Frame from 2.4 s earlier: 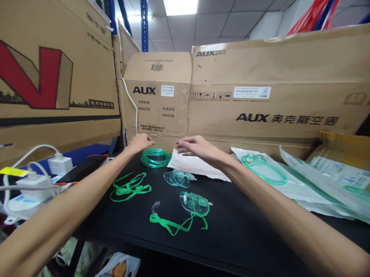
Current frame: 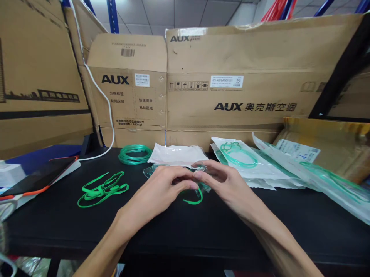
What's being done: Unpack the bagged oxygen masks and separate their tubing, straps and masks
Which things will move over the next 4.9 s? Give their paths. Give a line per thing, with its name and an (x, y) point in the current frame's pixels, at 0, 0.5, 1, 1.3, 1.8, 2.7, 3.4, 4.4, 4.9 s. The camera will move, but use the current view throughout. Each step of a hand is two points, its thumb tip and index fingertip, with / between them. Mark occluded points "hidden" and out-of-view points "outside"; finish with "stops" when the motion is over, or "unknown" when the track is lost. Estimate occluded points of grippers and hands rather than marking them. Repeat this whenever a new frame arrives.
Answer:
clear oxygen mask: (201, 175) (206, 178) (212, 180) (212, 182) (221, 180) (210, 184) (210, 223) (221, 182) (219, 191)
green elastic strap: (195, 196) (206, 200) (207, 191) (193, 202) (203, 209) (189, 223) (188, 223) (188, 212) (108, 178)
left hand: (197, 183)/(201, 186) (196, 182)/(196, 188) (210, 190)/(207, 184) (201, 184)/(200, 189) (204, 180)/(204, 176) (200, 185)/(198, 180) (191, 185)/(188, 189) (189, 200)/(194, 202) (113, 168)/(115, 163)
right hand: (193, 171)/(189, 167) (197, 177)/(193, 173) (202, 175)/(199, 170) (202, 178)/(201, 175) (212, 176)/(209, 174) (201, 182)/(198, 184) (195, 228)/(195, 224) (209, 174)/(213, 179) (207, 187)/(202, 184)

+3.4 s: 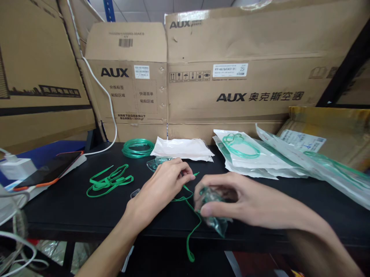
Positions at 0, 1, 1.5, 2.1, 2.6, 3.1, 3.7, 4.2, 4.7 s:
clear oxygen mask: (213, 208) (224, 171) (224, 179) (194, 173) (191, 165) (191, 173) (196, 170) (195, 169) (199, 177)
green elastic strap: (191, 209) (192, 200) (112, 170) (105, 171) stops
small metal nose clip: hidden hidden hidden (188, 169) (189, 163) (191, 167) (194, 161) (193, 161) (194, 165)
left hand: (194, 175)/(192, 178) (192, 189)/(198, 190) (118, 160)/(119, 156) (190, 160)/(190, 175) (189, 161)/(196, 168) (192, 166)/(195, 167) (194, 165)/(194, 169) (191, 164)/(190, 169) (196, 169)/(196, 163)
right hand: (199, 211)/(199, 208) (212, 163)/(215, 168) (210, 174)/(205, 173) (186, 174)/(183, 163) (193, 164)/(187, 155) (189, 168)/(183, 159) (194, 162)/(189, 153) (193, 163)/(187, 153) (195, 165)/(185, 163)

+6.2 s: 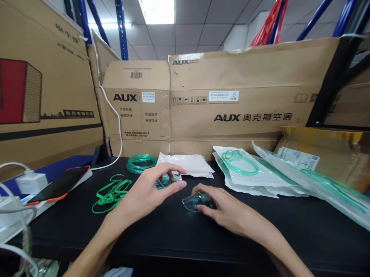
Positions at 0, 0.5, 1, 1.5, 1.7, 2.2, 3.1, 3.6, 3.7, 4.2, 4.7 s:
clear oxygen mask: (197, 202) (198, 202) (197, 202) (196, 201) (192, 179) (178, 177) (170, 180) stops
small metal nose clip: (179, 178) (145, 209) (138, 212) stops
white and clear packaging pouch: (312, 180) (312, 180) (312, 180) (312, 180) (312, 180) (312, 180) (312, 180) (312, 180) (312, 180) (288, 170) (242, 137)
coiled green oxygen tubing: hidden hidden hidden hidden hidden hidden hidden (341, 190) (341, 190) (295, 173) (249, 140)
left hand: (184, 182)/(186, 174) (146, 218)/(143, 219) (143, 217)/(148, 205) (139, 211)/(139, 213) (157, 182)/(158, 181) (167, 175)/(173, 164) (167, 175)/(171, 172) (166, 174)/(170, 174) (165, 173)/(171, 171) (167, 166)/(175, 167) (193, 143)/(201, 157)
right hand: (199, 206)/(193, 195) (201, 205)/(195, 196) (201, 205)/(195, 197) (200, 204)/(194, 196) (191, 180)/(186, 172) (179, 180)/(178, 173) (177, 176)/(169, 171) (185, 162)/(180, 160) (215, 153)/(210, 153) (308, 185)/(327, 192) (266, 148)/(257, 137)

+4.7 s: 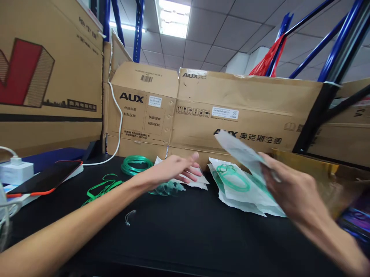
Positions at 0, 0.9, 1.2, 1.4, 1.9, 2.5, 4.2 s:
white and clear packaging pouch: (246, 156) (210, 150) (211, 155) (212, 164) (195, 160) (185, 172) (180, 171)
coiled green oxygen tubing: (253, 160) (212, 149) (216, 157) (219, 165) (217, 166) (245, 159) (238, 163)
clear oxygen mask: hidden (201, 145) (203, 152) (204, 158) (212, 164) (236, 161) (228, 166)
green elastic strap: hidden (207, 144) (213, 153) (214, 163) (209, 158) (241, 159) (233, 160)
left hand: (199, 154)/(202, 168) (180, 140)/(181, 142) (186, 147)/(185, 150) (187, 152)/(186, 153) (171, 149)/(170, 152) (173, 162)/(174, 158) (171, 171)/(171, 167)
right hand: (262, 168)/(255, 157) (224, 159)/(222, 159) (223, 156)/(216, 158) (217, 163)/(215, 163) (225, 158)/(227, 163) (249, 154)/(248, 158) (238, 155)/(237, 160)

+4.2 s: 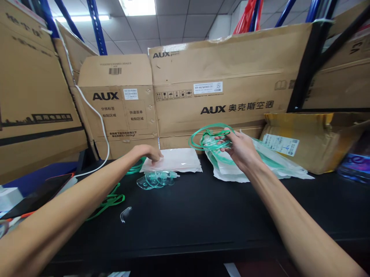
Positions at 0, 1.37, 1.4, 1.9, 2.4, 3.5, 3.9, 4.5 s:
coiled green oxygen tubing: (212, 137) (184, 217) (184, 216) (181, 219) (181, 224) (188, 226) (189, 216) (194, 220)
clear oxygen mask: (214, 142) (172, 197) (172, 197) (173, 200) (174, 211) (179, 215) (151, 207) hidden
green elastic strap: (219, 135) (193, 211) (195, 210) (187, 199) (181, 217) (187, 226) (167, 211) hidden
left hand: (164, 161)/(165, 158) (174, 198)/(178, 187) (175, 200)/(178, 187) (170, 193)/(173, 182) (190, 196)/(193, 218) (174, 215)/(172, 217) (153, 201)/(152, 206) (201, 193)/(198, 190)
right hand: (223, 129)/(222, 134) (193, 188)/(195, 188) (194, 188)/(196, 184) (190, 199)/(187, 202) (191, 202)/(187, 206) (188, 214)/(191, 220) (190, 203)/(189, 203) (225, 223)/(206, 219)

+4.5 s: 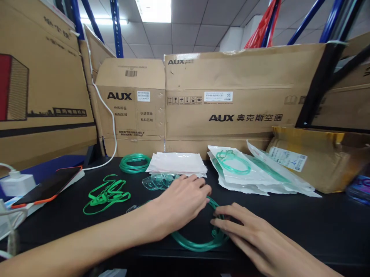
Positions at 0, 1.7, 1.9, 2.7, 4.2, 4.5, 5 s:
coiled green oxygen tubing: (199, 225) (199, 175) (176, 145) hidden (133, 161) stops
clear oxygen mask: hidden (146, 212) (146, 212) (146, 212) (181, 183) (185, 178) (188, 176)
green elastic strap: hidden (176, 217) (176, 217) (176, 217) (190, 210) (185, 204) (182, 204)
left hand: (207, 199)/(204, 196) (193, 159)/(194, 157) (168, 135)/(170, 134) unknown
right hand: (230, 231)/(211, 225) (239, 187)/(239, 175) unknown

